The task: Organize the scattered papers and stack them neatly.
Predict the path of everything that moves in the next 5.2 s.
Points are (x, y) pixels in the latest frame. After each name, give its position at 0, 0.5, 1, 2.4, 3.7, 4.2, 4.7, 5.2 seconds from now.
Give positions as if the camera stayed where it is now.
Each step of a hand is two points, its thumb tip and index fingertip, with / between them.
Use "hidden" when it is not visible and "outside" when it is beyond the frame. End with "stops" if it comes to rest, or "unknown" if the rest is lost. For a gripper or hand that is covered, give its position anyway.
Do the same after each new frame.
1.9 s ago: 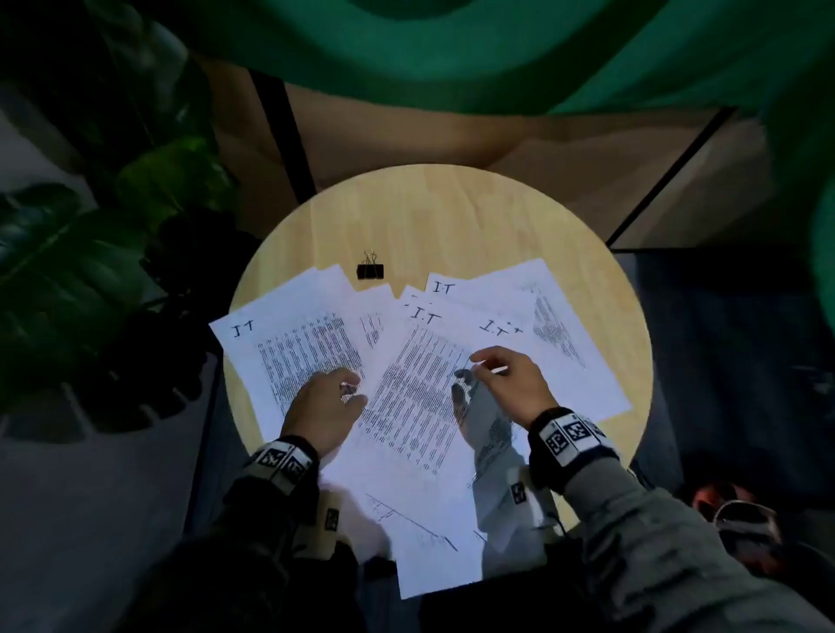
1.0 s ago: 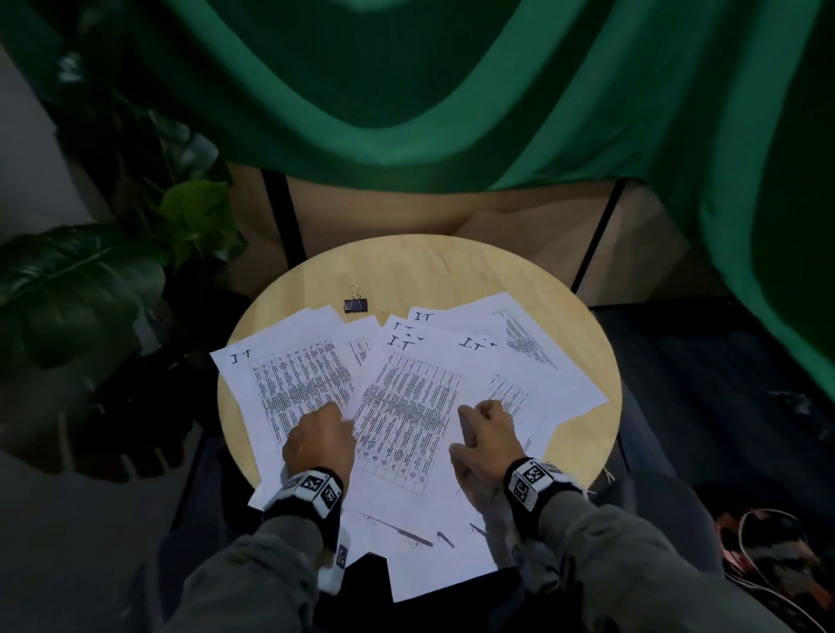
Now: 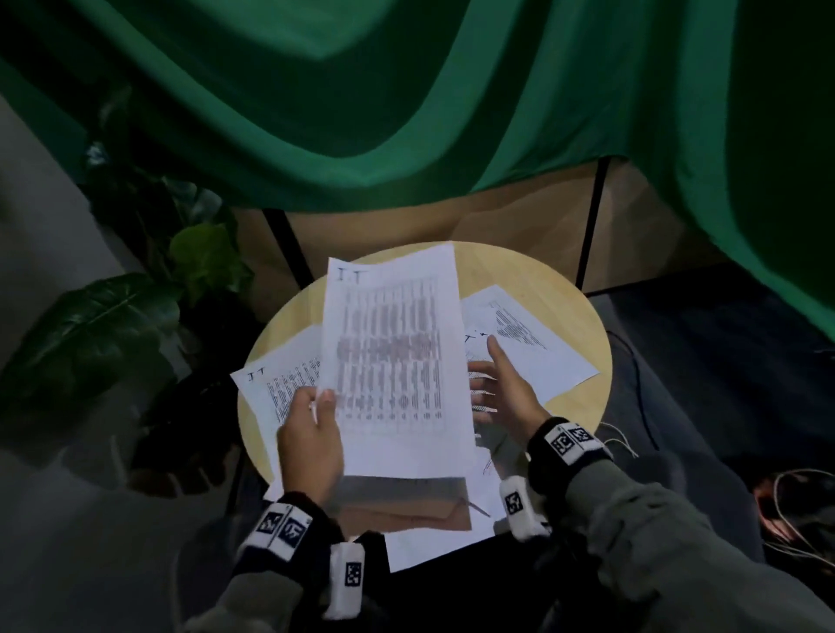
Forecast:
printed sheet marked IT: (394, 359) (465, 425) (466, 436) hidden hidden hidden hidden hidden
printed sheet marked IT: (397, 425) (381, 427) (311, 343) (491, 426) hidden hidden hidden hidden
printed sheet marked IT: hidden hidden (391, 364) (377, 319) (540, 344) (534, 339) stops
printed sheet marked IT: (284, 385) (284, 385) (284, 385) (284, 385) (284, 385) (274, 425) (219, 398) (391, 408)
left hand: (323, 391)/(328, 405) (368, 437)/(323, 428) (262, 372)/(259, 380) (327, 360)/(328, 370) (484, 470)/(461, 407) (273, 445)/(220, 474) (175, 416)/(183, 428) (338, 416)/(338, 427)
right hand: (484, 341)/(460, 370) (495, 416)/(511, 389) (497, 427)/(499, 380) (520, 409)/(506, 397) (572, 347)/(577, 323) (548, 343)/(560, 327) (398, 426)/(406, 411) (416, 412)/(420, 400)

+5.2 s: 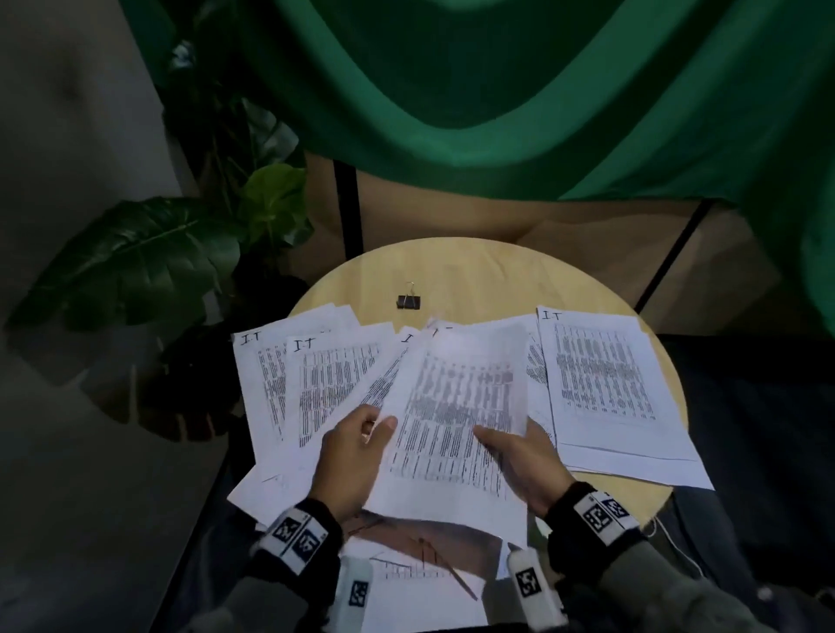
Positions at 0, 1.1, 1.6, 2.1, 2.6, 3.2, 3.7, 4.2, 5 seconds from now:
printed sheet marked IT: (457, 424) (540, 461) hidden hidden hidden hidden hidden hidden hidden
printed sheet marked IT: (378, 388) (422, 359) (472, 434) (482, 441) (516, 446) hidden hidden hidden hidden
printed sheet marked IT: hidden hidden (398, 399) (383, 400) (450, 405) (491, 405) (590, 397) (619, 401) (619, 401)
printed sheet marked IT: (333, 389) (333, 389) (333, 389) (333, 389) (333, 389) (333, 389) (361, 398) (393, 347) (507, 462)
printed sheet marked IT: hidden hidden hidden hidden hidden hidden (448, 451) (448, 451) (378, 461)
left hand: (392, 415)/(389, 428) (351, 391)/(351, 396) (394, 428)/(366, 413) (330, 404)/(322, 402) (392, 432)/(385, 420) (373, 414)/(362, 428) (322, 421)/(278, 404) (325, 367)/(327, 364) (362, 449)/(337, 409)
right hand: (475, 432)/(479, 418) (529, 428)/(509, 435) (522, 454)/(517, 444) (531, 463)/(534, 415) (554, 413)/(510, 421) (538, 429)/(530, 393) (644, 407)/(656, 380) (609, 385)/(641, 365) (533, 461)/(542, 433)

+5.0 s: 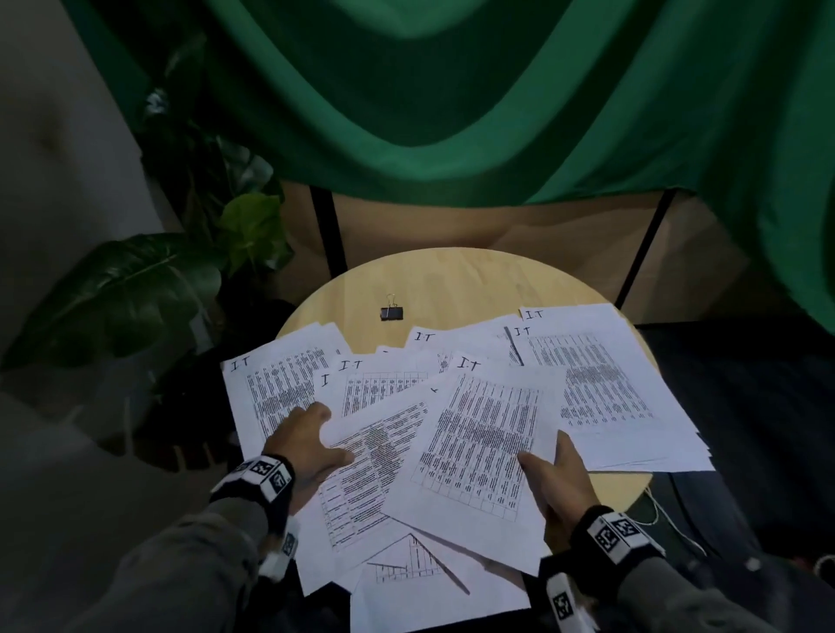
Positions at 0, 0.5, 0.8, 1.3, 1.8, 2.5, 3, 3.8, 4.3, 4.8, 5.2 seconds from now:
printed sheet marked IT: (372, 470) (363, 476) (337, 326) (472, 454) (484, 453) (476, 459) hidden hidden hidden hidden hidden
printed sheet marked IT: (381, 389) (381, 389) (381, 389) (381, 389) (379, 429) (367, 385) (455, 445) (591, 400) (617, 401) stops
printed sheet marked IT: hidden hidden hidden hidden hidden hidden (360, 403) (342, 413) (450, 395) (491, 437) (533, 462)
printed sheet marked IT: (534, 398) (534, 398) (534, 398) (534, 398) (534, 398) (534, 398) (534, 398) (534, 398) (534, 398) (484, 419) (455, 431)
left hand: (353, 458)/(328, 422) (336, 448)/(326, 430) (297, 359)/(295, 354) (402, 433)/(390, 446) (333, 447)/(314, 459) (323, 373)/(322, 362) (395, 445)/(390, 436) (301, 413)/(286, 409) (408, 393)/(404, 394) (437, 401)/(429, 423) (426, 463)/(396, 440)
right hand: (519, 454)/(526, 426) (527, 451)/(555, 411) (529, 453)/(512, 449) (509, 426)/(521, 445) (527, 441)/(525, 424) (519, 461)/(497, 432) (500, 446)/(491, 420) (642, 391)/(652, 366) (530, 375)/(529, 377) (520, 427)/(548, 407) (568, 468)/(593, 426)

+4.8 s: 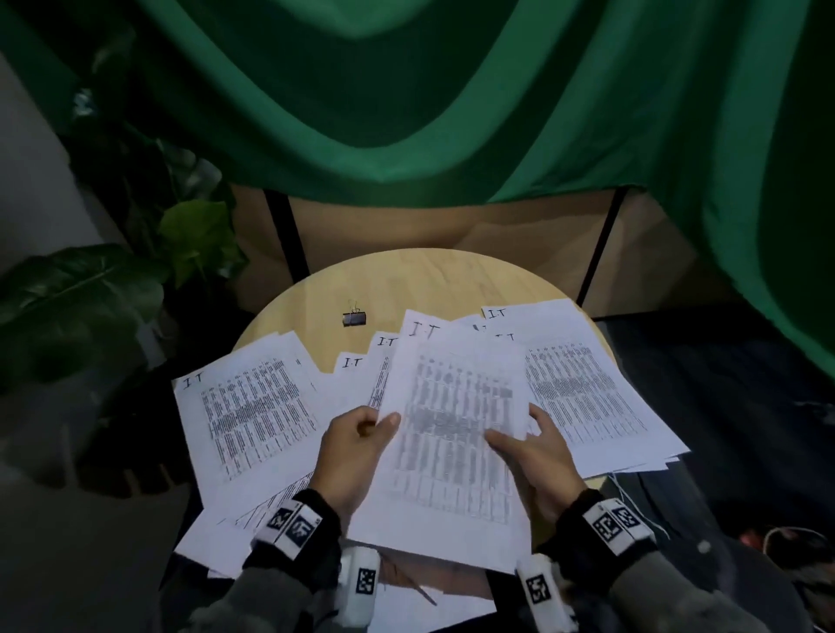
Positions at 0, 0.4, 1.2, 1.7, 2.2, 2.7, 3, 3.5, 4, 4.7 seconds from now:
printed sheet marked IT: (450, 444) (496, 464) (433, 433) hidden hidden hidden hidden hidden hidden hidden
printed sheet marked IT: (429, 450) (410, 445) (288, 372) (378, 453) (379, 456) hidden hidden hidden hidden hidden
printed sheet marked IT: (254, 418) (254, 418) (254, 418) (240, 419) (231, 381) (376, 418) (420, 438) (546, 397) (568, 395) (568, 395)
printed sheet marked IT: hidden hidden hidden hidden (246, 406) (246, 406) (246, 406) (276, 397) (274, 339) (458, 424)
left hand: (396, 410)/(388, 433) (390, 472)/(360, 450) (249, 429)/(254, 424) (250, 456)/(201, 453) (176, 420)/(183, 436) (311, 460)/(322, 456) (320, 456)/(315, 464) (246, 448)/(227, 469) (214, 390)/(180, 392) (382, 428)/(375, 435)
right hand: (479, 431)/(509, 407) (530, 467)/(554, 423) (457, 443)/(438, 420) (432, 428)/(439, 434) (433, 431)/(457, 414) (446, 417)/(437, 412) (462, 433)/(462, 399) (572, 387)/(594, 348) (601, 367)/(624, 332) (485, 445)/(499, 410)

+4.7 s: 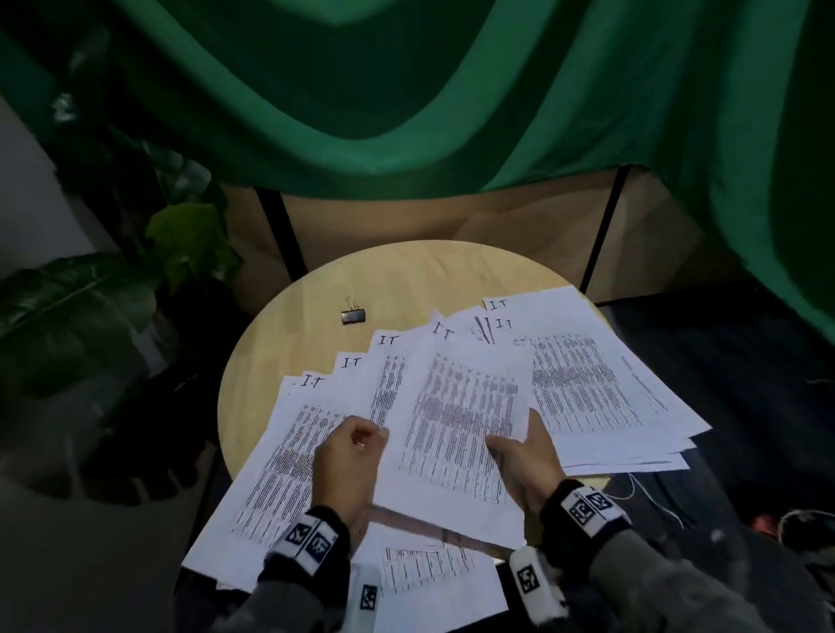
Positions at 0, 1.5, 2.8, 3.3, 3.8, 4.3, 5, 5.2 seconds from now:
printed sheet marked IT: (389, 381) (441, 459) hidden hidden hidden hidden hidden hidden
printed sheet marked IT: (284, 476) (284, 476) (430, 451) (516, 396) (567, 395) (584, 397) stops
printed sheet marked IT: hidden hidden (293, 482) (318, 482) (238, 422) (452, 437) (466, 477) (464, 487)
printed sheet marked IT: hidden (356, 386) (356, 386) (356, 386) (356, 386) (356, 386) (359, 443) (328, 413)
left hand: (385, 428)/(378, 436) (381, 463)/(376, 458) (371, 441)/(368, 440) (289, 494)/(243, 483) (190, 428)/(177, 436) (392, 429)/(389, 425) (317, 471)/(299, 473) (273, 426)/(271, 448)
right hand: (490, 441)/(504, 405) (476, 427)/(492, 458) (456, 430)/(460, 425) (554, 397)/(565, 351) (621, 366)/(631, 345) (480, 410)/(485, 397) (503, 484)/(501, 455) (500, 485)/(504, 437)

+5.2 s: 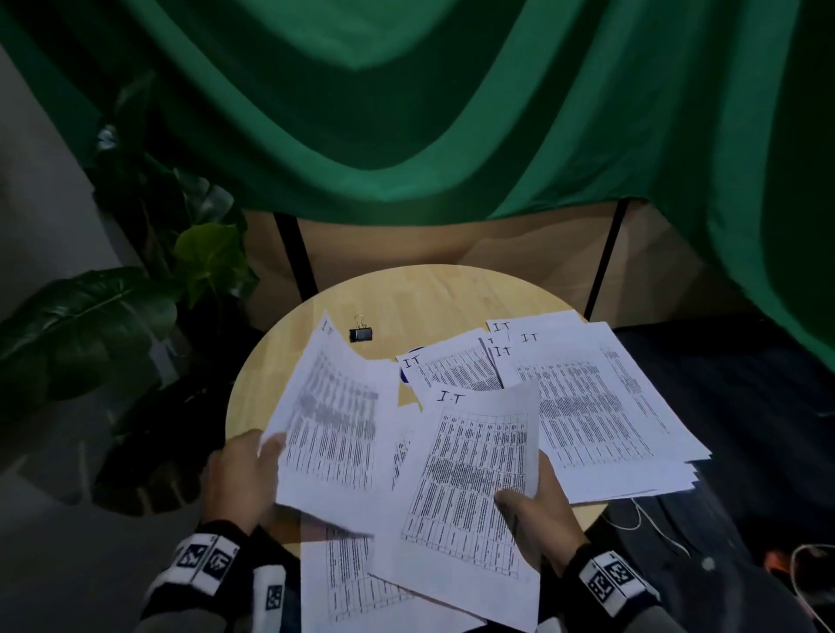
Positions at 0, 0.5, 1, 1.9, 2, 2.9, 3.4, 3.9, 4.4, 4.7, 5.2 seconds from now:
printed sheet marked IT: (463, 502) (484, 503) hidden hidden hidden hidden hidden hidden hidden hidden hidden
printed sheet marked IT: (333, 424) (386, 396) (461, 481) hidden hidden hidden hidden hidden hidden hidden hidden
printed sheet marked IT: hidden hidden (333, 411) (515, 438) (536, 425) (603, 422) hidden hidden hidden hidden hidden
printed sheet marked IT: (355, 581) (355, 581) (355, 581) (330, 520) (319, 514) (521, 375) (584, 436) (591, 443) (669, 468) hidden hidden
printed sheet marked IT: (454, 368) (454, 368) (454, 368) (454, 368) (454, 368) (469, 378) (472, 380) (417, 394) (537, 376) (581, 404) (576, 410)
left hand: (279, 435)/(276, 457) (301, 422)/(295, 428) (265, 440)/(265, 457) (310, 530)/(247, 498) (294, 529)/(262, 496) (444, 387)/(438, 375) (477, 424)/(422, 415) (363, 409)/(362, 410) (485, 406)/(481, 392) (536, 421)/(516, 394) (537, 414)/(491, 380)
right hand: (500, 503)/(504, 454) (484, 455)/(479, 456) (506, 458)/(511, 482) (558, 429)/(557, 405) (581, 421)/(575, 397) (583, 352)/(586, 353) (611, 449)/(612, 419) (614, 445)/(640, 398) (633, 367)/(600, 367) (621, 402)/(630, 357) (625, 389)/(664, 365)

